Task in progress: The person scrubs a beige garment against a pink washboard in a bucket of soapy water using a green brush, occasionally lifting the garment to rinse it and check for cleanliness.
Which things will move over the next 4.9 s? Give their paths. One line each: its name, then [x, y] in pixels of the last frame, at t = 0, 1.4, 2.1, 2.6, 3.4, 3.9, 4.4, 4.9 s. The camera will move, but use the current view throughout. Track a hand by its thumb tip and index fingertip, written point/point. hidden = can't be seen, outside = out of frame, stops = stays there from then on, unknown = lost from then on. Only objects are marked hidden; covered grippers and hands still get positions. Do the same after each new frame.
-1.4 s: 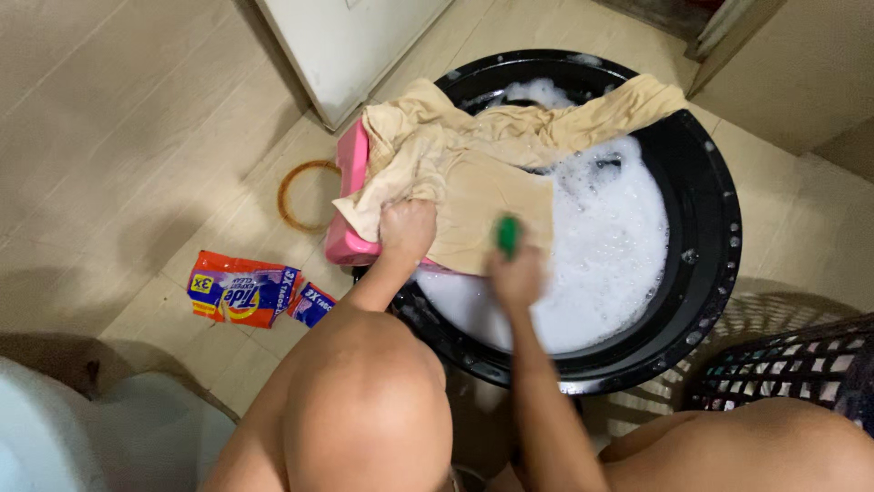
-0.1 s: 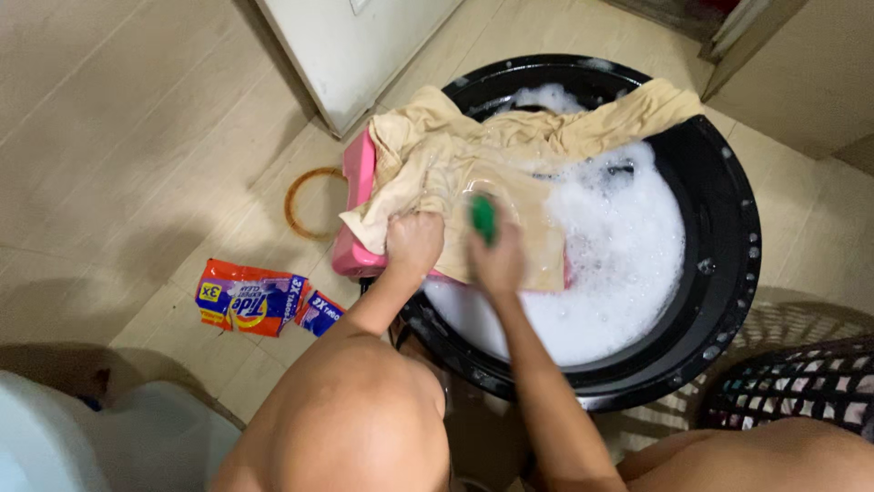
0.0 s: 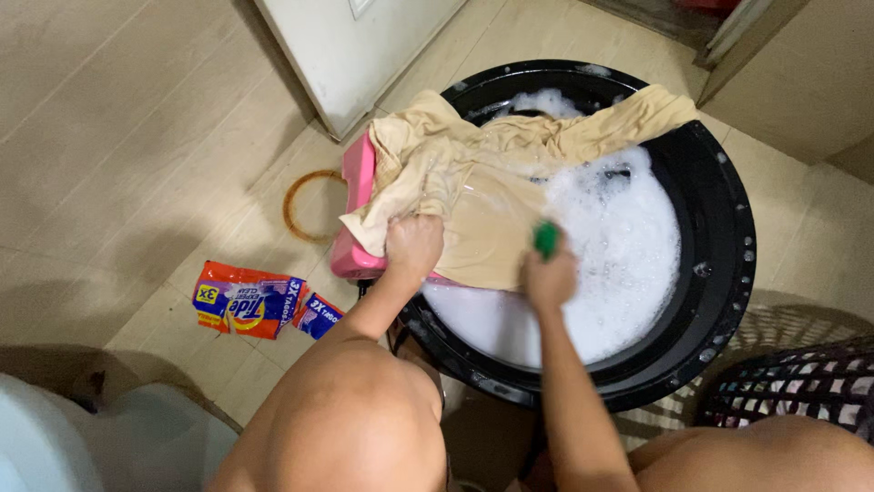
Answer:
green scrub brush: [545, 246] [553, 207] [467, 187] [460, 214] [617, 257] [470, 217] [465, 226] [466, 219]
right hand: [530, 257]/[549, 226] [543, 210]/[565, 182] [464, 202]/[473, 164] [463, 231]/[474, 188] [603, 270]/[649, 251] [459, 227]/[489, 190] [472, 240]/[490, 198] [461, 237]/[470, 198]

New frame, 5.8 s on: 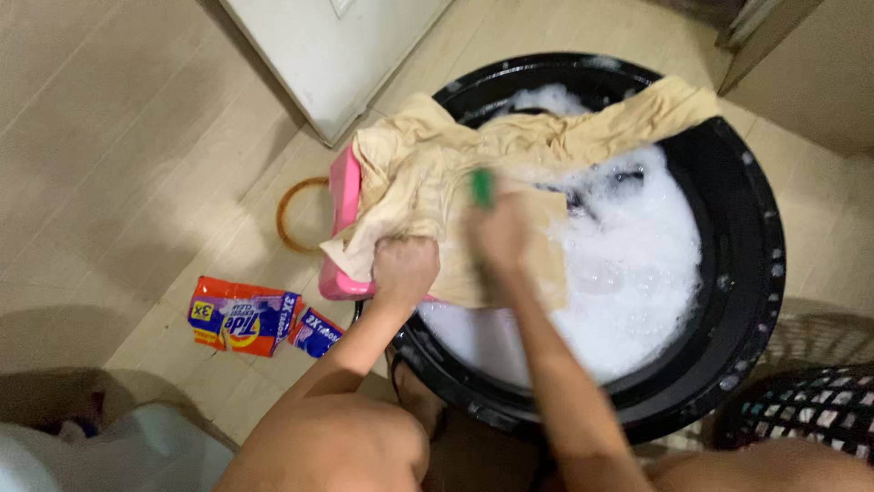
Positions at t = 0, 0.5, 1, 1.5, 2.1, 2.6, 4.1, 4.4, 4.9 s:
beige garment: [471, 186] [471, 207] [460, 232] [519, 182] [573, 271] outside [609, 303] [592, 283] [624, 269]
green scrub brush: [482, 198] [563, 270] [496, 163] [390, 233] [397, 226] stops
left hand: [423, 243]/[421, 256] [427, 254]/[424, 266] [398, 246]/[392, 237] [495, 293]/[492, 297] [739, 186]/[719, 182] [596, 227]/[647, 150] [585, 360]/[549, 338] [562, 370]/[532, 346] [619, 328]/[587, 299]
right hand: [475, 211]/[489, 178] [558, 265]/[592, 244] [484, 151]/[500, 123] [376, 226]/[395, 175] [614, 277]/[690, 157] outside [643, 313]/[619, 251] [629, 302]/[620, 278] [679, 234]/[656, 217]

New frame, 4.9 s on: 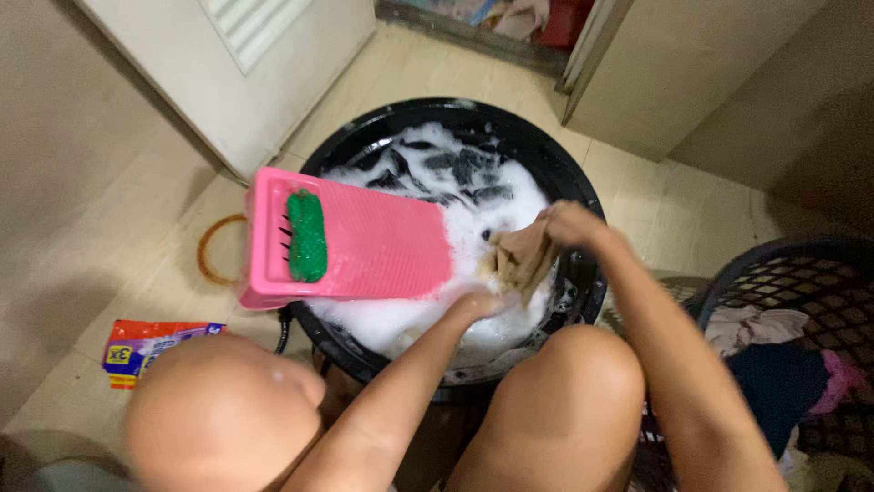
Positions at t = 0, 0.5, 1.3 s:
beige garment: [519, 262] [523, 252] [483, 296]
left hand: [516, 310]/[494, 292] [483, 275]/[476, 269] [506, 215]/[501, 200]
right hand: [556, 230]/[540, 219] [578, 150]/[565, 156] [496, 252]/[488, 210]

